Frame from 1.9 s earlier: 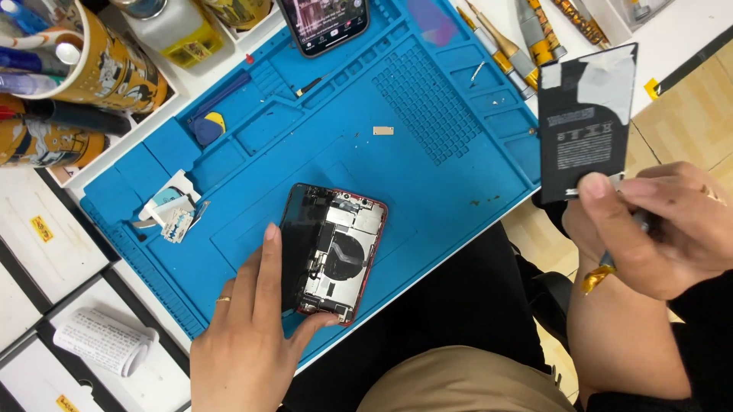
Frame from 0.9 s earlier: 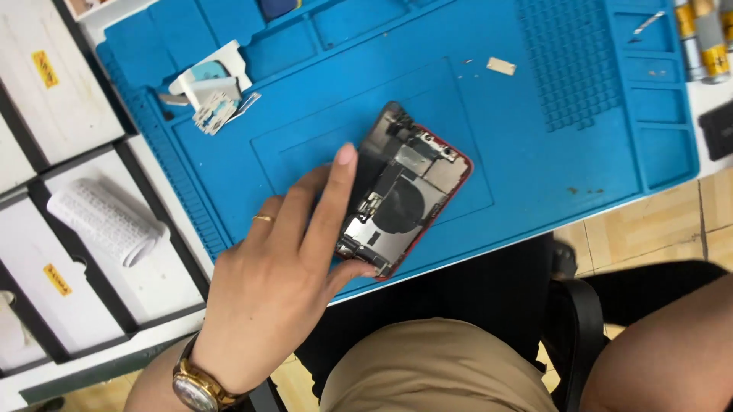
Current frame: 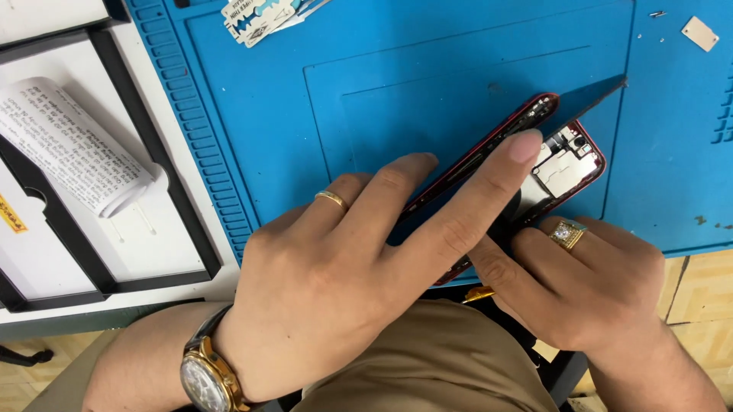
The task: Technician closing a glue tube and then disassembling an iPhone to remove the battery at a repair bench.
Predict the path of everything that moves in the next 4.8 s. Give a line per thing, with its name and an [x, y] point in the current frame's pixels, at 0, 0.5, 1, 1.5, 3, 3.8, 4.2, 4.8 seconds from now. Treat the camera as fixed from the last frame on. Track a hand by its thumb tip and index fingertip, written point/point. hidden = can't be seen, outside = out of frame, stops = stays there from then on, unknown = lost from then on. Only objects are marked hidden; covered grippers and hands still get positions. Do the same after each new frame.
opened red iPhone: [515, 183] [518, 178] [515, 176] [517, 177] [517, 181] [555, 192] [531, 185] [508, 168]
gold-tipped precision screwdriver: [482, 293] [473, 294] [472, 299] [471, 297] [472, 296] [461, 284] [474, 290] [494, 292]
left hand: [458, 187]/[510, 155] [478, 189]/[518, 158] [498, 223]/[520, 174] [502, 216]/[523, 171] [491, 241]/[522, 180] [423, 192]/[525, 156] [450, 188]/[528, 157] [498, 195]/[515, 148]
right hand: [501, 223]/[463, 224] [490, 230]/[472, 244] [487, 246]/[475, 247] [480, 246]/[476, 251] [499, 236]/[481, 257] [499, 242]/[465, 245] [500, 237]/[469, 245] [487, 231]/[477, 232]

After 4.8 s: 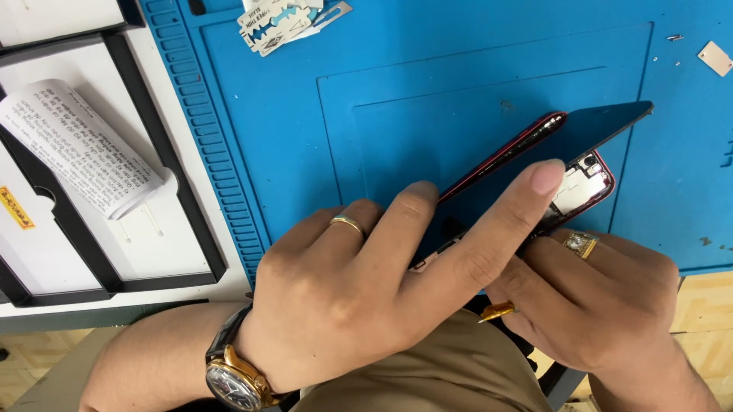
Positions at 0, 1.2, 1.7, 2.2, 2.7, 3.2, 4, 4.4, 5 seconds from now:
opened red iPhone: [521, 197] [510, 195] [529, 206] [529, 203] [526, 201] [525, 201] [525, 200] [533, 204] [555, 220]
gold-tipped precision screwdriver: [500, 310] [480, 309] [475, 314] [480, 313] [480, 318] [475, 317] [472, 315] stops
left hand: [509, 219]/[531, 182] [488, 224]/[526, 189] [457, 221]/[530, 192] [459, 215]/[527, 187] [480, 222]/[525, 188] [480, 235]/[525, 193] [495, 253]/[528, 197] [475, 248]/[526, 200] [452, 228]/[535, 193]
right hand: [496, 251]/[485, 250] [499, 248]/[502, 278] [493, 263]/[468, 265] [494, 262]/[465, 252] [495, 262]/[465, 255] [479, 268]/[464, 258] [480, 268]/[468, 259] [486, 265]/[464, 254] [476, 264]/[468, 255]

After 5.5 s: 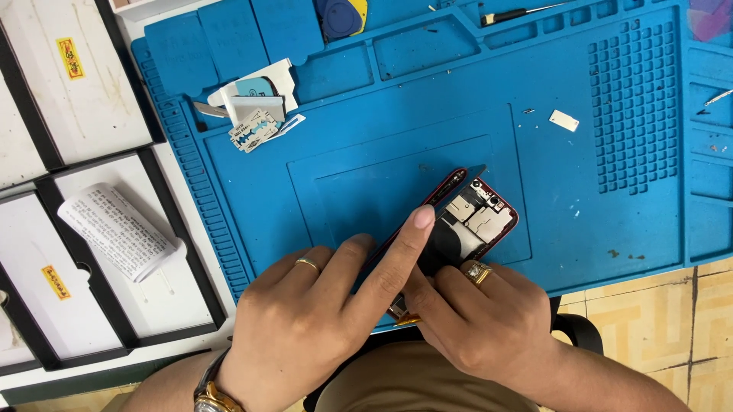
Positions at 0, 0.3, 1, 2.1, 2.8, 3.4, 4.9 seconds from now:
opened red iPhone: [447, 238] [446, 239] [446, 240] [441, 234] [441, 239] [439, 235] [428, 228]
gold-tipped precision screwdriver: [409, 319] [406, 326] [420, 335] [414, 327] [415, 328] [421, 333] [427, 329]
left hand: [364, 243]/[424, 215] [363, 246]/[423, 215] [355, 247]/[423, 214] [374, 243]/[409, 208] [366, 242]/[410, 209] [374, 239]/[414, 212] [394, 245]/[419, 218]
right hand: [427, 276]/[404, 264] [415, 282]/[406, 269] [431, 290]/[404, 270] [418, 270]/[401, 254] [411, 265]/[399, 254] [419, 268]/[406, 259] [426, 284]/[414, 269]

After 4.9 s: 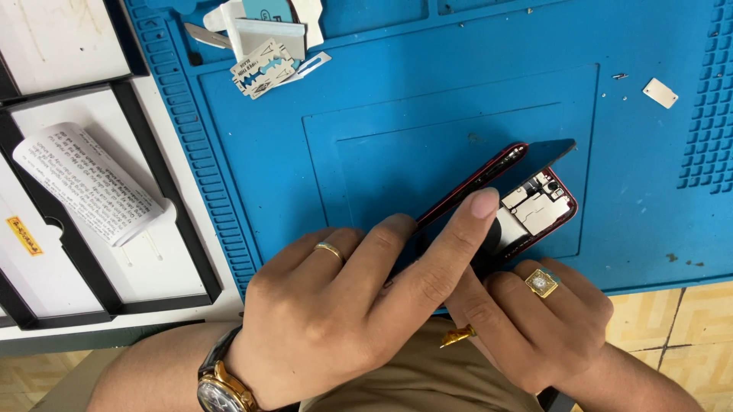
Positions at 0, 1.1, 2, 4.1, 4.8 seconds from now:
opened red iPhone: [487, 220] [504, 224] [497, 221] [515, 254] [509, 256]
gold-tipped precision screwdriver: [462, 334] [449, 318] [448, 323] outside outside
left hand: [436, 235]/[480, 206] [449, 257]/[494, 221] [450, 253]/[493, 219] [456, 288]/[463, 226] [453, 295]/[455, 232]
right hand: [466, 283]/[448, 260] [471, 268]/[454, 263] [456, 278]/[455, 267] outside outside

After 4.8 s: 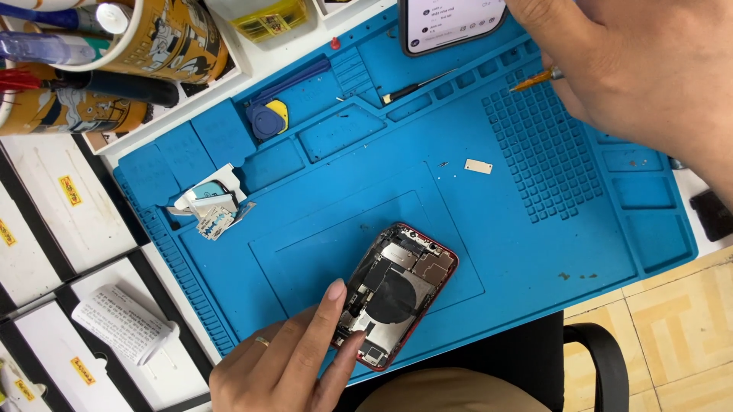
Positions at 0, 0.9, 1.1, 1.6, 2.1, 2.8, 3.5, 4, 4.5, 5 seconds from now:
gold-tipped precision screwdriver: [547, 76] [535, 79] [511, 111] [541, 128] [549, 124] [547, 118] [550, 91] [548, 87] [545, 82] [552, 146]
right hand: [557, 12]/outside outside [532, 26]/[432, 2] [562, 61]/[488, 40] [569, 55]/[499, 43] [560, 51]/[489, 39] [553, 6]/outside unknown

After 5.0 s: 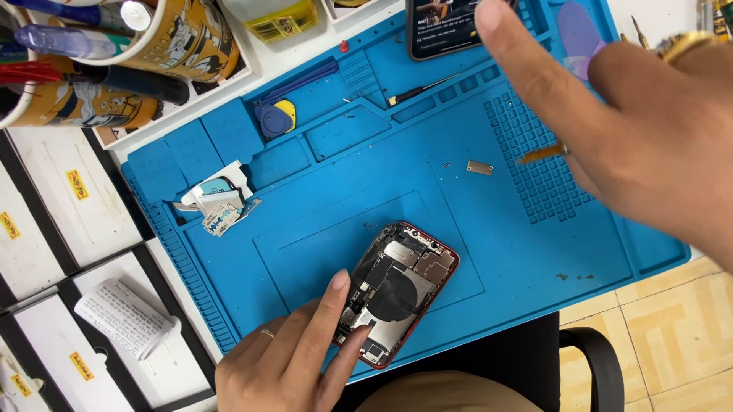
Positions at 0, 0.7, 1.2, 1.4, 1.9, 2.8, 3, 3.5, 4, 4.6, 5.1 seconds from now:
opened red iPhone: [396, 294] [392, 294] [394, 293] [395, 288] [397, 286] [401, 287] [400, 288] [401, 287] [392, 286] [354, 281] [371, 287]
gold-tipped precision screwdriver: [552, 151] [497, 303] outside outside [437, 403] [435, 398] [434, 398] [434, 397] [424, 392] [404, 374] [392, 379]
left hand: [369, 329]/[339, 279] [362, 322]/[341, 270] [355, 309]/[342, 261] [348, 305]/[343, 261] [333, 296]/[348, 263] [352, 302]/[347, 263] [349, 301]/[348, 264] [347, 302]/[347, 262] [334, 308]/[348, 263] [311, 289]/[343, 262] [310, 301]/[337, 263]
right hand: [582, 86]/[494, 48] outside/[422, 369] [423, 351]/[401, 339] [417, 344]/[401, 334] [413, 340]/[394, 325] [416, 338]/[392, 319] [420, 338]/[391, 318] [416, 341]/[390, 319] [412, 335]/[387, 318] [388, 318]/[390, 319] [381, 323]/[359, 305]

